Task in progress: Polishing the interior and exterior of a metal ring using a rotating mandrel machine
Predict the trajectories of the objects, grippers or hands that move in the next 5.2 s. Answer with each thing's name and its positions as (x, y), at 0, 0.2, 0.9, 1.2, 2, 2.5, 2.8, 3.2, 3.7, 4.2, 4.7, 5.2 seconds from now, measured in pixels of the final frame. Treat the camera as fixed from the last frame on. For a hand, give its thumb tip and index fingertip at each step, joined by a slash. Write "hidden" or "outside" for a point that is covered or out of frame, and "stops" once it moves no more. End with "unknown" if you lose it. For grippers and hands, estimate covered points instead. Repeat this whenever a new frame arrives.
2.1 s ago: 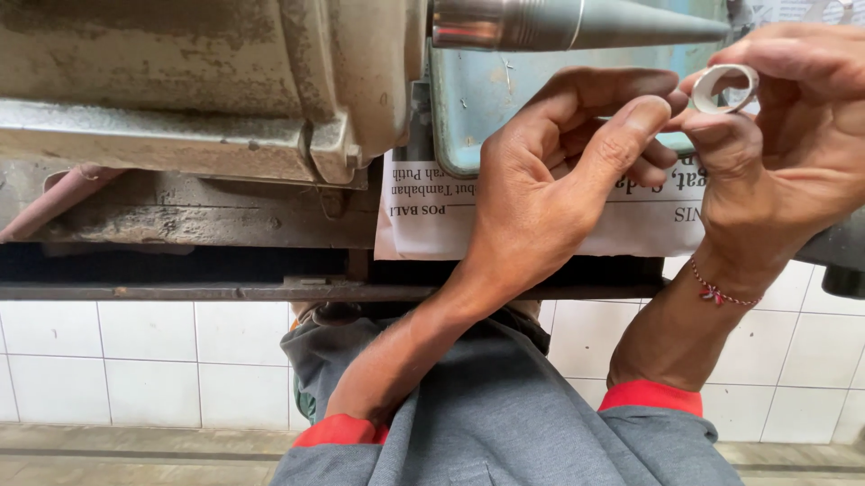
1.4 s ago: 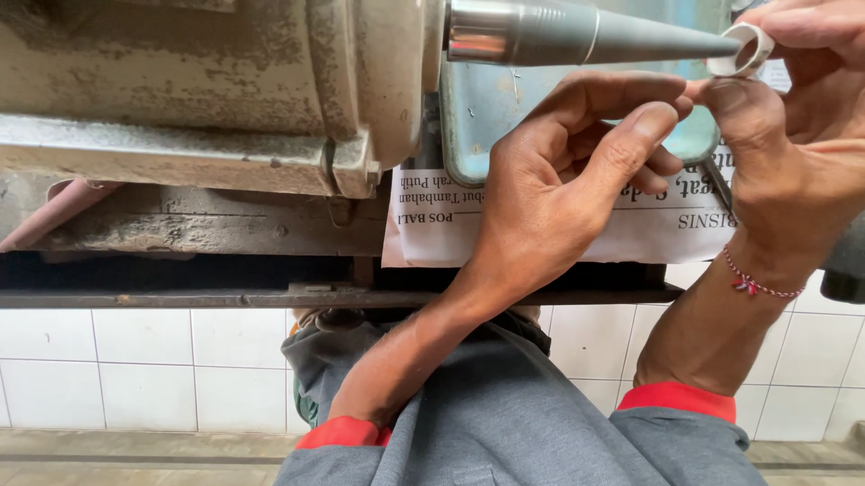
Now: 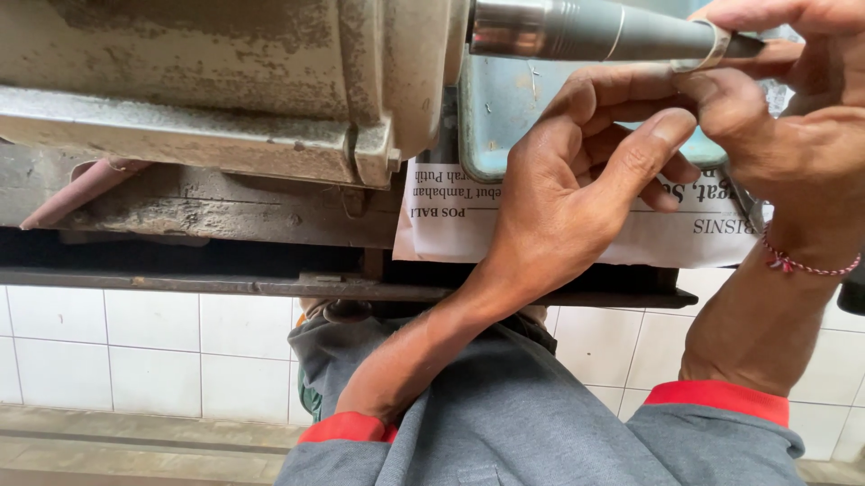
left hand: (676, 122)/(683, 87) (674, 124)/(680, 87) (675, 122)/(685, 88) (675, 125)/(685, 90) (674, 127)/(683, 89) (667, 127)/(679, 88) (667, 125)/(674, 86) (661, 109)/(665, 72) (667, 100)/(679, 63) (666, 102)/(679, 66) (672, 103)/(682, 68) (677, 102)/(684, 57)
right hand: (708, 56)/(763, 21) (708, 56)/(755, 20) (717, 59)/(741, 24) (715, 62)/(743, 23) (712, 59)/(726, 25) (709, 58)/(723, 26) (705, 56)/(727, 28) (707, 60)/(726, 27) (710, 66)/(728, 25) (723, 69)/(721, 28) (721, 66)/(722, 27) (735, 77)/(718, 29)

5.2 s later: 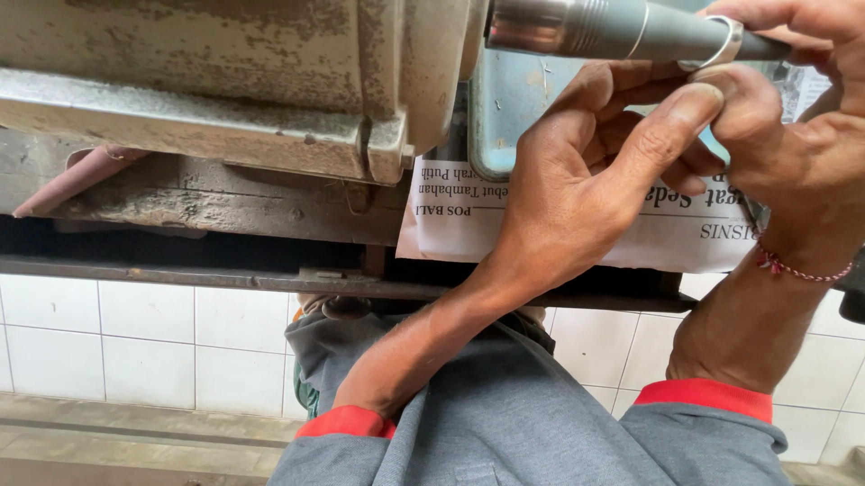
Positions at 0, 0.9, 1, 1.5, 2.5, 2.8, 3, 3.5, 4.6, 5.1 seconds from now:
silver metal ring: (715, 43) (716, 46) (713, 43) (832, 34) (798, 119) (809, 121) (803, 116) (780, 116) (751, 130) (729, 138)
left hand: (700, 101)/(705, 55) (691, 104)/(702, 74) (691, 103)/(697, 75) (700, 115)/(708, 85) (713, 152)/(763, 100) (723, 163)/(781, 123) (721, 162)/(779, 122) (711, 157)/(748, 113) (714, 142)/(736, 104) (716, 134)/(706, 152)
right hand: (754, 77)/(739, 28) (745, 78)/(731, 30) (746, 72)/(728, 24) (830, 85)/(786, 64) (773, 103)/(802, 94) (787, 117)/(799, 92) (782, 115)/(792, 96) (768, 125)/(785, 100) (749, 137)/(789, 98) (739, 154)/(766, 119)

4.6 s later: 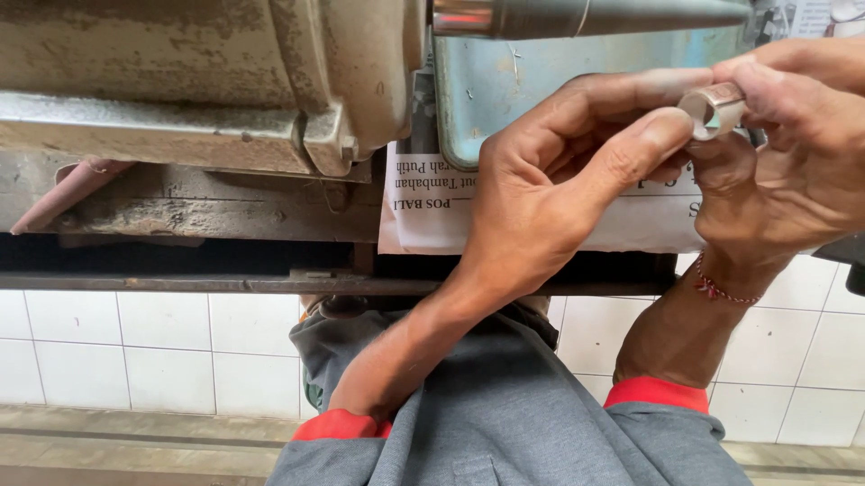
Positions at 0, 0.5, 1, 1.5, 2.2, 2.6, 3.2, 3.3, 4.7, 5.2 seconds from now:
silver metal ring: (712, 111) (689, 120) (753, 60) (755, 17) (701, 17) (687, 18) stops
left hand: (671, 125)/(694, 85) (671, 117)/(666, 136) (666, 108)/(685, 104) (659, 110)/(672, 106) (648, 135)/(650, 91) (579, 169)/(592, 190) (635, 124)/(632, 63) (636, 117)/(637, 64) (640, 108)/(648, 60) (640, 108)/(646, 61)
right hand: (712, 118)/(751, 75) (701, 136)/(728, 99) (745, 69)/(789, 35) (746, 28)/outside (675, 30)/outside (670, 22)/outside (669, 31)/outside (674, 33)/outside (682, 30)/outside (683, 31)/outside

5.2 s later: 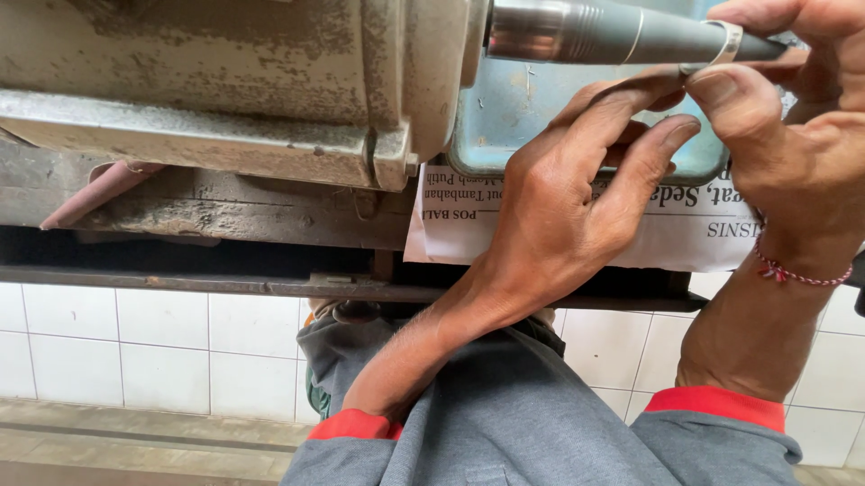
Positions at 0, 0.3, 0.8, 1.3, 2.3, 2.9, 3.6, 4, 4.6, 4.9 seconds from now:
left hand: (676, 131)/(682, 86) (677, 133)/(682, 92) (672, 136)/(676, 82) (675, 135)/(678, 85) (667, 145)/(668, 102) (669, 115)/(680, 84) (676, 116)/(690, 85) (697, 148)/(704, 119) (693, 146)/(699, 113) (683, 132)/(697, 95)
right hand: (713, 57)/(751, 20) (711, 54)/(748, 20) (710, 60)/(743, 23) (705, 56)/(734, 25) (699, 52)/(724, 22) (702, 53)/(732, 18) (710, 54)/(724, 28) (714, 52)/(729, 27) (715, 58)/(744, 28) (703, 51)/(722, 26)

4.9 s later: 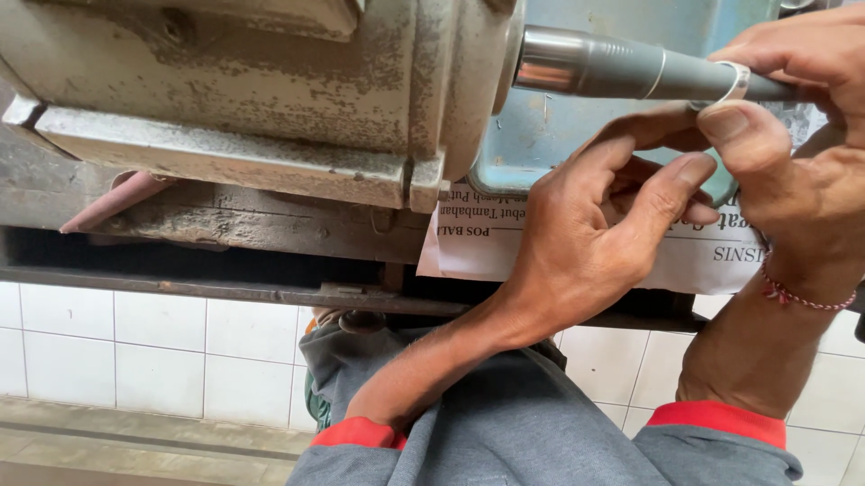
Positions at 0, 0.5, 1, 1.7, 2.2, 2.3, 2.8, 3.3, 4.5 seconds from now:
silver metal ring: (727, 85) (722, 87) (723, 84) (731, 85) (723, 85) (723, 85) (790, 90) (790, 168) (783, 154)
left hand: (701, 164)/(714, 127) (698, 157)/(705, 121) (697, 154)/(704, 119) (697, 155)/(705, 120) (695, 158)/(697, 119) (696, 156)/(702, 118) (718, 177)/(726, 128) (744, 183)/(772, 149) (700, 161)/(734, 121)
right hand: (719, 86)/(738, 63) (718, 90)/(715, 73) (711, 84)/(707, 75) (716, 92)/(731, 62) (713, 91)/(756, 58) (713, 90)/(749, 59) (785, 102)/(774, 82) (782, 181)/(800, 137) (782, 154)/(792, 113)

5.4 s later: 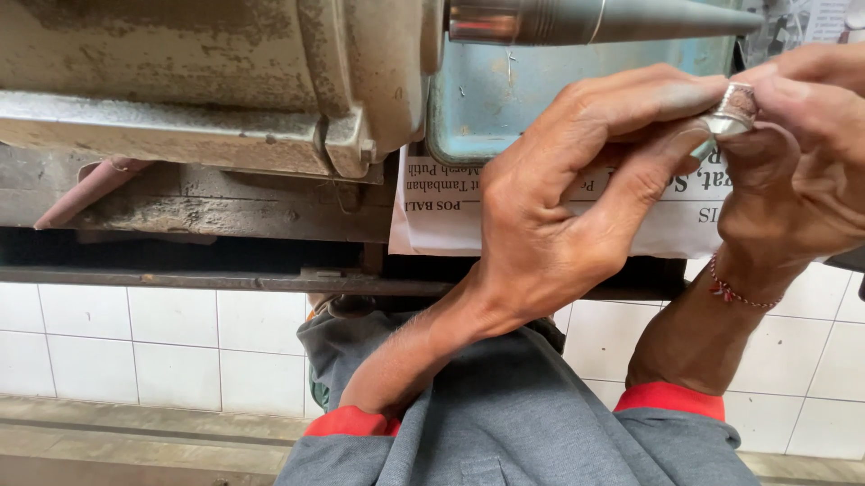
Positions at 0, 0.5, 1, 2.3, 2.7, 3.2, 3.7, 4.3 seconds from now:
silver metal ring: (731, 109) (731, 123) (726, 90) (721, 30) (709, 25) stops
left hand: (679, 135)/(693, 92) (687, 131)/(704, 106) (686, 119)/(700, 85) (679, 84)/(696, 36) (665, 83)/(673, 48) (656, 84)/(662, 56) (657, 87)/(663, 55) (653, 89)/(655, 57)
right hand: (756, 119)/(772, 95) (734, 135)/(763, 91) (730, 114)/(770, 59) (725, 37)/outside (713, 32)/outside (715, 32)/outside (717, 31)/outside (716, 31)/outside

